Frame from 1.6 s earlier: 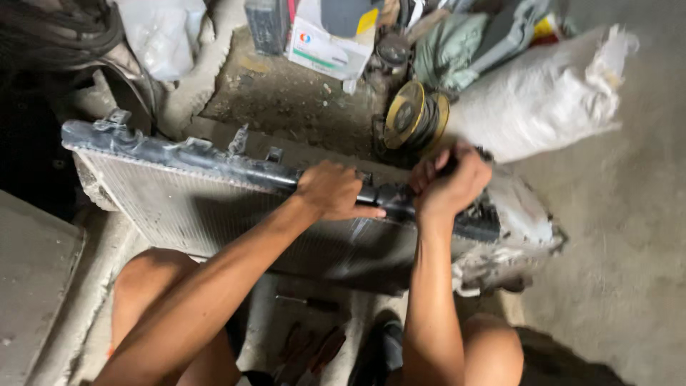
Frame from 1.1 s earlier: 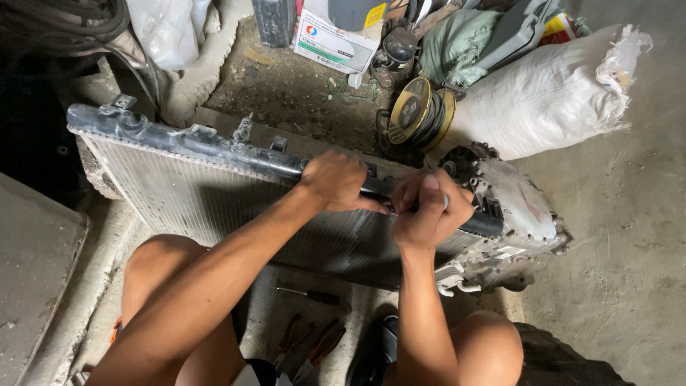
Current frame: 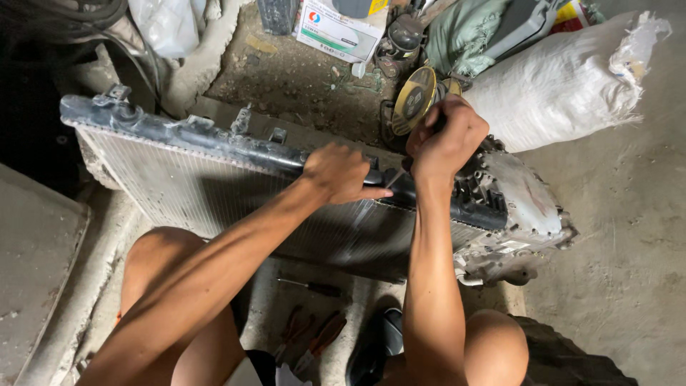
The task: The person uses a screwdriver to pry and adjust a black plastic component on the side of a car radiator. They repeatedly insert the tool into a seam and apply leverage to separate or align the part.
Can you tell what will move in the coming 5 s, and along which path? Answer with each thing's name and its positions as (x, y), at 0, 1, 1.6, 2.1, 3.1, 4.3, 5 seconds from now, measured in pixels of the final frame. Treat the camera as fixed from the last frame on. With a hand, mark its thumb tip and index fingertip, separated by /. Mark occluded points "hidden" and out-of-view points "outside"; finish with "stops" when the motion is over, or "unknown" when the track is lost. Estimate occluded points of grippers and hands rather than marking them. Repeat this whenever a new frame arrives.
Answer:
large black-handled screwdriver: (420, 146) (447, 128) (428, 183) (428, 200) (418, 132) (436, 182) (439, 183)
left hand: (389, 199)/(348, 179) (389, 193)/(349, 173) (381, 205)/(343, 169) (377, 204)/(365, 137) (381, 190)/(369, 169) (384, 184)/(373, 168) (370, 180)/(368, 162)
right hand: (461, 100)/(433, 126) (487, 88)/(466, 113) (465, 154)/(438, 178) (463, 180)/(429, 201) (459, 79)/(441, 104) (501, 157)/(472, 174) (515, 166)/(489, 178)

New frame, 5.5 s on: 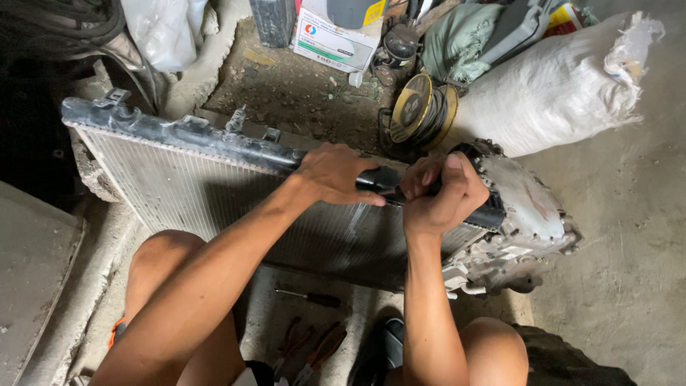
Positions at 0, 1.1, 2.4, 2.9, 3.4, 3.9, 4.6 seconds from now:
large black-handled screwdriver: (422, 184) (422, 144) (428, 132) (431, 131) (435, 135) (427, 157) (417, 155)
car radiator with black plastic tank: (289, 202) (287, 202) (305, 198) (310, 199) (317, 204) (292, 212) (291, 216)
left hand: (382, 210)/(374, 171) (388, 198)/(373, 172) (399, 184)/(381, 167) (404, 180)/(390, 162) (411, 182)/(394, 174) (384, 200)/(367, 181) (388, 202)/(373, 180)
right hand: (458, 159)/(435, 184) (456, 100)/(435, 128) (468, 85)/(442, 107) (470, 71)/(447, 94) (476, 68)/(465, 89) (462, 114)/(441, 141) (463, 103)/(439, 130)

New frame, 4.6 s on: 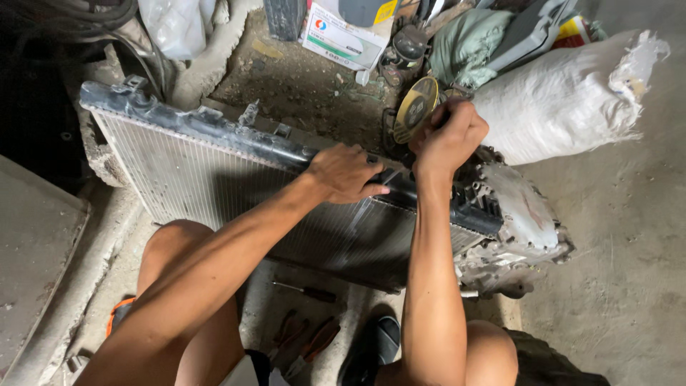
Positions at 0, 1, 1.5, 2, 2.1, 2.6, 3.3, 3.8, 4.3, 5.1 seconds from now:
large black-handled screwdriver: (418, 146) (413, 130) (415, 136) (407, 127) (407, 127) (404, 125) (401, 124) (415, 147) (432, 184) (420, 138)
left hand: (387, 192)/(373, 170) (388, 177)/(375, 163) (385, 180)/(375, 158) (385, 176)/(375, 157) (384, 176)/(373, 159) (384, 178)/(370, 163) (381, 178)/(368, 161) (382, 191)/(373, 163) (388, 196)/(368, 174) (390, 186)/(375, 167)
right hand: (465, 97)/(441, 123) (459, 60)/(438, 84) (458, 73)/(437, 104) (449, 59)/(428, 81) (449, 57)/(427, 78) (447, 57)/(423, 81) (440, 58)/(419, 81) (460, 99)/(435, 122) (490, 158)/(468, 173) (477, 75)/(451, 101)

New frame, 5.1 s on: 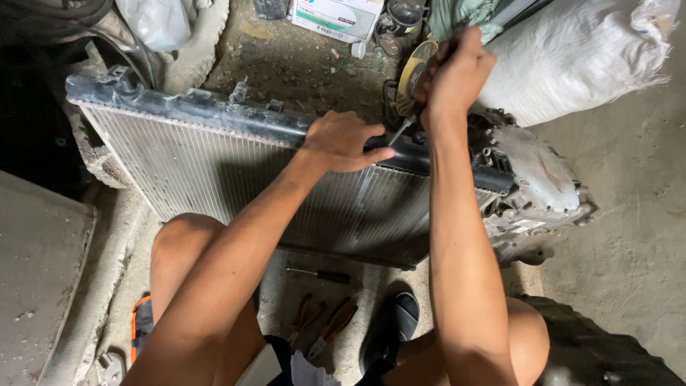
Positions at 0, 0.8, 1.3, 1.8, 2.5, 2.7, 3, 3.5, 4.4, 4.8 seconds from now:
large black-handled screwdriver: (420, 103) (409, 92) (431, 90) (445, 137) (404, 170) (400, 170) (408, 156) (400, 125) (418, 104) (403, 137)
car radiator with black plastic tank: (294, 178) (290, 179) (290, 193) (296, 184) (290, 185) (286, 184) (284, 186) (287, 186) (281, 184) (282, 183)
left hand: (394, 156)/(378, 139) (393, 147)/(376, 141) (392, 154)/(377, 157) (388, 146)/(370, 157) (369, 189)/(380, 148) (383, 192)/(377, 145) (386, 176)/(378, 155) (391, 168)/(380, 144) (387, 155)/(374, 138) (354, 130)/(343, 139)
right hand: (474, 28)/(449, 59) (452, 5)/(430, 39) (466, 13)/(448, 36) (517, 63)/(489, 96) (442, 141)/(411, 165) (429, 143)/(401, 166) (455, 122)/(424, 150) (447, 68)/(417, 100) (466, 34)/(441, 71) (446, 92)/(422, 122)

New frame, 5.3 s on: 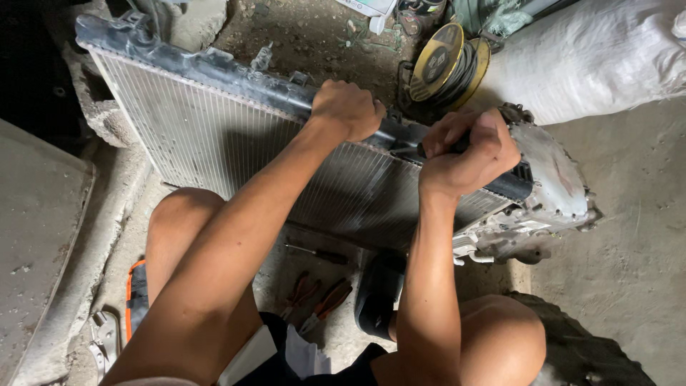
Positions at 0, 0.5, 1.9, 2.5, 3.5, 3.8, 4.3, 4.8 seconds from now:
large black-handled screwdriver: (439, 148) (438, 148) (427, 94) (436, 133) (430, 90) (456, 91) (427, 108) (426, 89)
left hand: (379, 104)/(355, 125) (383, 101)/(355, 129) (373, 118)/(362, 122) (372, 107)/(350, 126) (368, 114)/(353, 129) (373, 110)/(355, 122) (366, 106)/(347, 125) (365, 108)/(347, 125)
right hand: (493, 123)/(461, 147) (492, 125)/(463, 152) (484, 7)/(459, 41) (505, 84)/(473, 113) (488, 10)/(465, 43) outside/(492, 38) (496, 33)/(465, 69) outside/(458, 43)

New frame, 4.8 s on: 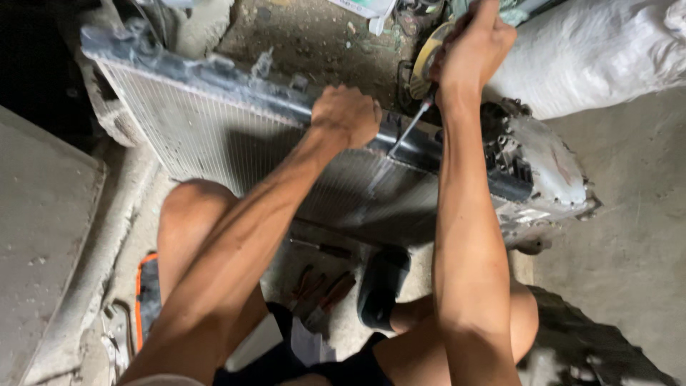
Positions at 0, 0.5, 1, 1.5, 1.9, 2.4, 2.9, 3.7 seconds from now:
large black-handled screwdriver: (436, 89) (478, 53) (461, 116) (447, 139) (445, 138) (459, 144) (481, 171) (407, 222)
left hand: (375, 109)/(357, 127) (373, 109)/(356, 126) (375, 107)/(353, 124) (370, 102)/(352, 114) (375, 102)/(352, 108) (371, 107)/(350, 91) (376, 109)/(357, 88) (419, 233)/(404, 223)
right hand: outside/(468, 42) outside (444, 117)/(446, 112) (432, 141)/(436, 134) (432, 137)/(436, 128) (447, 140)/(449, 128) (475, 136)/(473, 120) (309, 260)/(315, 249)

